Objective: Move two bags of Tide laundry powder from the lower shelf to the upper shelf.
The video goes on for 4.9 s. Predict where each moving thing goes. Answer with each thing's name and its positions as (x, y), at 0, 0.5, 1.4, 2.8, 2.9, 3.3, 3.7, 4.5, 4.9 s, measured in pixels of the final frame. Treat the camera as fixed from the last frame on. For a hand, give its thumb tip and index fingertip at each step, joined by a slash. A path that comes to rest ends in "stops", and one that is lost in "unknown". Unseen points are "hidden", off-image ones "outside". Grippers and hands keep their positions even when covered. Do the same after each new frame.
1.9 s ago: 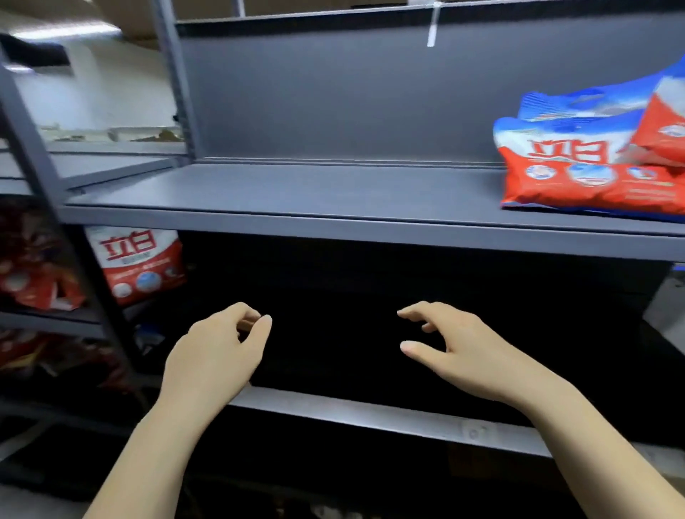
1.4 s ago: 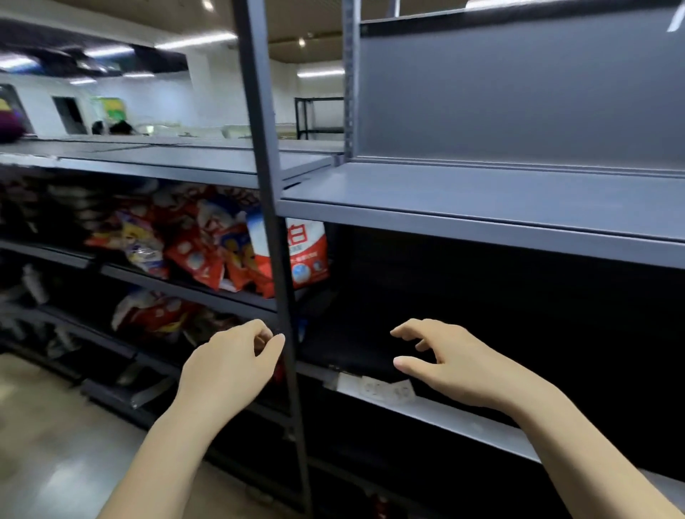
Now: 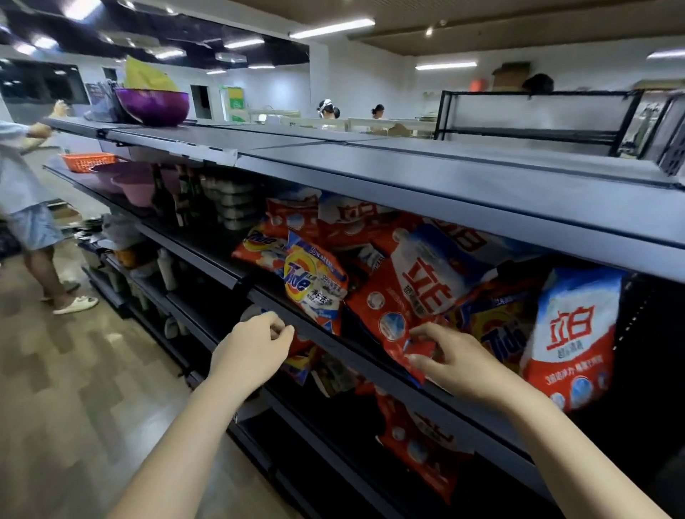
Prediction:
orange Tide laundry powder bag: (314, 280) (314, 280) (261, 259) (235, 237) (232, 235) (257, 242) (326, 279) outside hidden
orange Tide laundry powder bag: hidden hidden (330, 281) (313, 272) (305, 267) (311, 259) (383, 325) hidden hidden
left hand: (290, 318)/(287, 326) (297, 264)/(283, 255) (240, 240)/(247, 236) (212, 219)/(219, 227) (209, 216)/(215, 225) (237, 215)/(244, 224) (304, 236)/(311, 252) outside unknown
right hand: (406, 352)/(404, 330) (354, 303)/(365, 288) (337, 293)/(356, 291) (344, 263)/(345, 260) (335, 254)/(334, 251) (344, 239)/(334, 243) (460, 324)/(434, 334) unknown

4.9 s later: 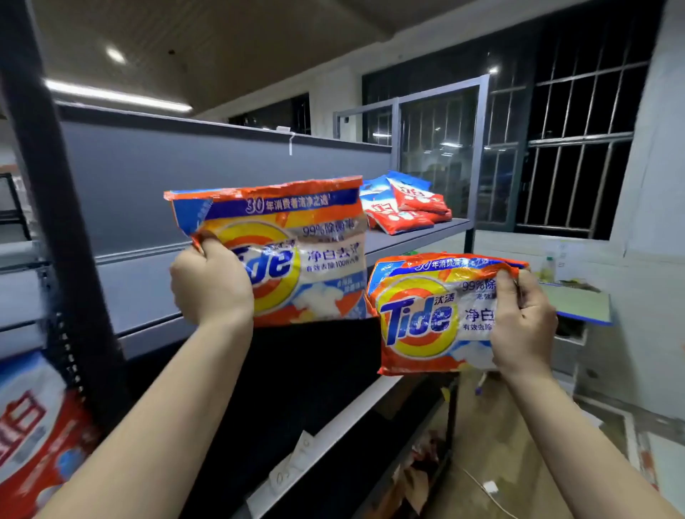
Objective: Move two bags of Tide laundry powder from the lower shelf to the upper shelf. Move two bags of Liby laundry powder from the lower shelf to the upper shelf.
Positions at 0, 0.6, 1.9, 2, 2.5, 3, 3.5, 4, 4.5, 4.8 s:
orange Tide laundry powder bag: (278, 253) (271, 189) (287, 192) (296, 209) (303, 213) (297, 213) stops
orange Tide laundry powder bag: (444, 315) (420, 222) (314, 228) (320, 230) (316, 230) stops
left hand: (195, 231)/(220, 252) (232, 172)/(243, 182) (284, 194)/(272, 198) (295, 197)/(273, 203) (312, 218)/(296, 211) (310, 215)/(306, 220) (300, 238)/(296, 246) (252, 354)/(254, 355) outside outside
right hand: (503, 270)/(491, 290) (456, 192)/(450, 210) (350, 228)/(336, 217) (349, 229)/(338, 219) (348, 229)/(340, 223) (352, 221)/(345, 216) (358, 238)/(350, 233) (335, 325)/(319, 314) (256, 449)/(228, 432) outside

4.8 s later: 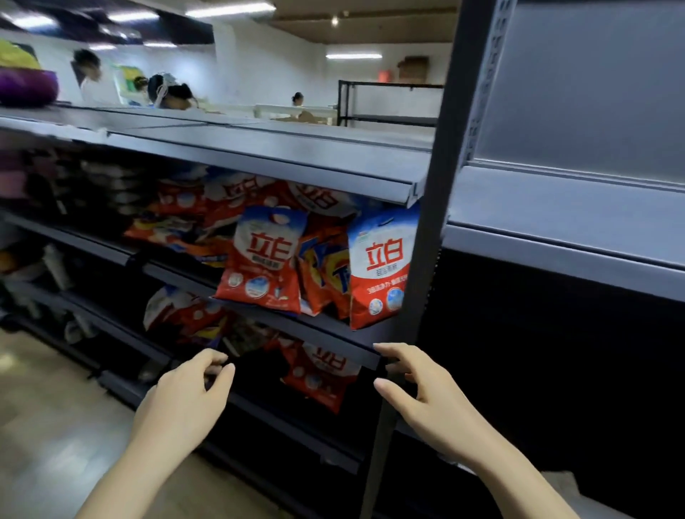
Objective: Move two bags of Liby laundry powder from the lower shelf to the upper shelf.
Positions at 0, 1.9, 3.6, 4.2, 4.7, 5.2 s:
red, white and blue Liby powder bag: (264, 257) (277, 264) hidden hidden outside outside
left hand: (230, 363)/(229, 360) (266, 268)/(252, 263) unknown
right hand: (376, 379)/(372, 341) (375, 278)/(405, 272) unknown

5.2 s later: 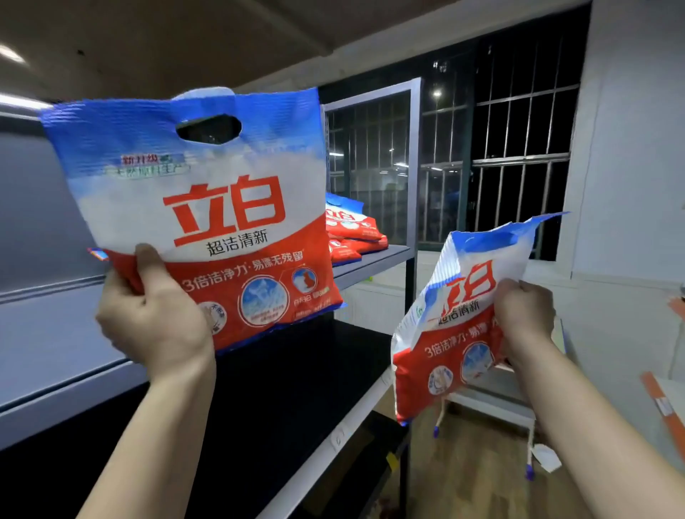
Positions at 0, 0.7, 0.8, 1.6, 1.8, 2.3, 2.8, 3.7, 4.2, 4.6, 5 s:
red, white and blue Liby powder bag: (214, 219) (263, 169) (264, 174) (281, 221) stops
red, white and blue Liby powder bag: (458, 316) (395, 228) (391, 217) (315, 210) (319, 207) (329, 211) (329, 211) hidden hidden hidden hidden
left hand: (132, 244)/(147, 254) (232, 174)/(239, 183) (237, 181)/(243, 188) (312, 228)/(281, 219) (307, 226)/(281, 223) (287, 231)/(280, 235) (261, 262)/(264, 271) outside unknown
right hand: (511, 288)/(493, 300) (423, 211)/(412, 215) (416, 199)/(405, 202) (322, 208)/(320, 212) (328, 209)/(325, 216) (338, 222)/(331, 219) (323, 259)/(317, 256) outside unknown

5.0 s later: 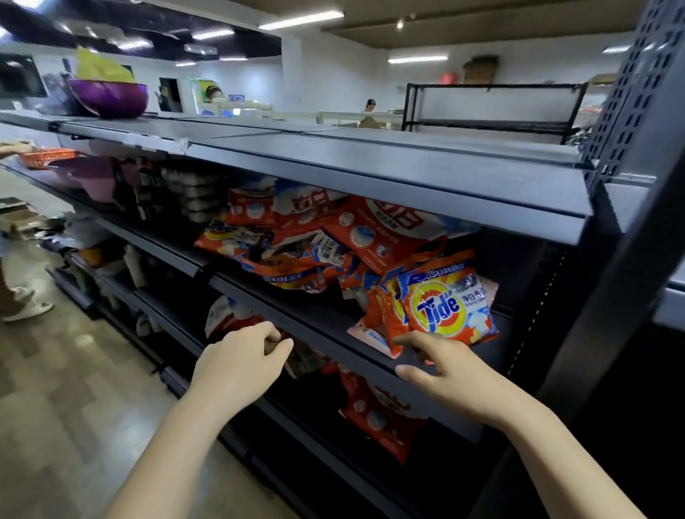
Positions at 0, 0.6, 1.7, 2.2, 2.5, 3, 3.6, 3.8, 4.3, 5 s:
red, white and blue Liby powder bag: (305, 210) (305, 210) hidden hidden hidden (259, 226) (274, 267) (287, 277) (482, 390) hidden
red, white and blue Liby powder bag: (387, 229) (387, 229) (374, 234) (354, 231) (340, 229) (335, 261) (338, 351) (387, 446) hidden hidden
left hand: (290, 332)/(284, 340) (246, 269)/(239, 274) unknown
right hand: (394, 364)/(388, 338) (328, 292)/(342, 278) (381, 228)/(419, 230) unknown

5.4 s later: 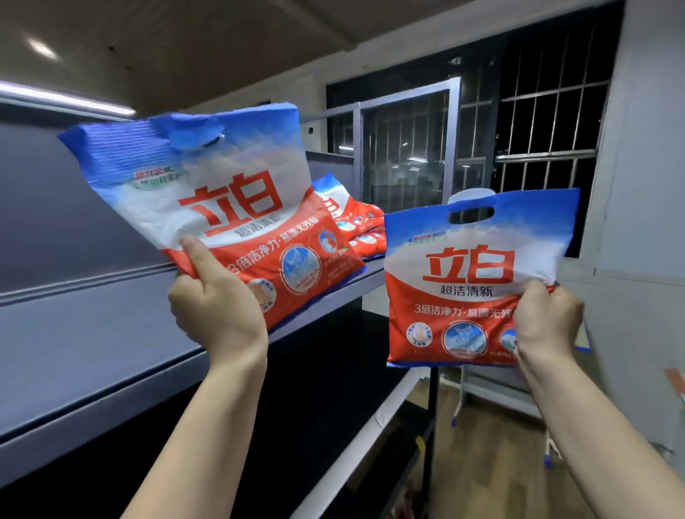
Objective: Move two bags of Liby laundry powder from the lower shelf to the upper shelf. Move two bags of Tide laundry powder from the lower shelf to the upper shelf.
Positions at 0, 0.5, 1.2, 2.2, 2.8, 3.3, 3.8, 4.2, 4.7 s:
red, white and blue Liby powder bag: (230, 219) (248, 169) (282, 221) (274, 218) (274, 218) (274, 218) (274, 218) hidden hidden
red, white and blue Liby powder bag: (471, 280) (461, 228) (413, 173) (347, 192) (347, 192) (347, 192) hidden hidden hidden
left hand: (178, 236)/(237, 267) (265, 174)/(279, 196) (346, 207)/(313, 195) (345, 217)/(331, 216) (351, 233)/(343, 236) (324, 319)/(321, 330) outside unknown
right hand: (530, 291)/(513, 296) (499, 232)/(491, 234) (437, 183)/(438, 177) (371, 207)/(365, 198) (393, 237)/(385, 230) (371, 313)/(358, 301) (279, 493)/(239, 481) outside unknown

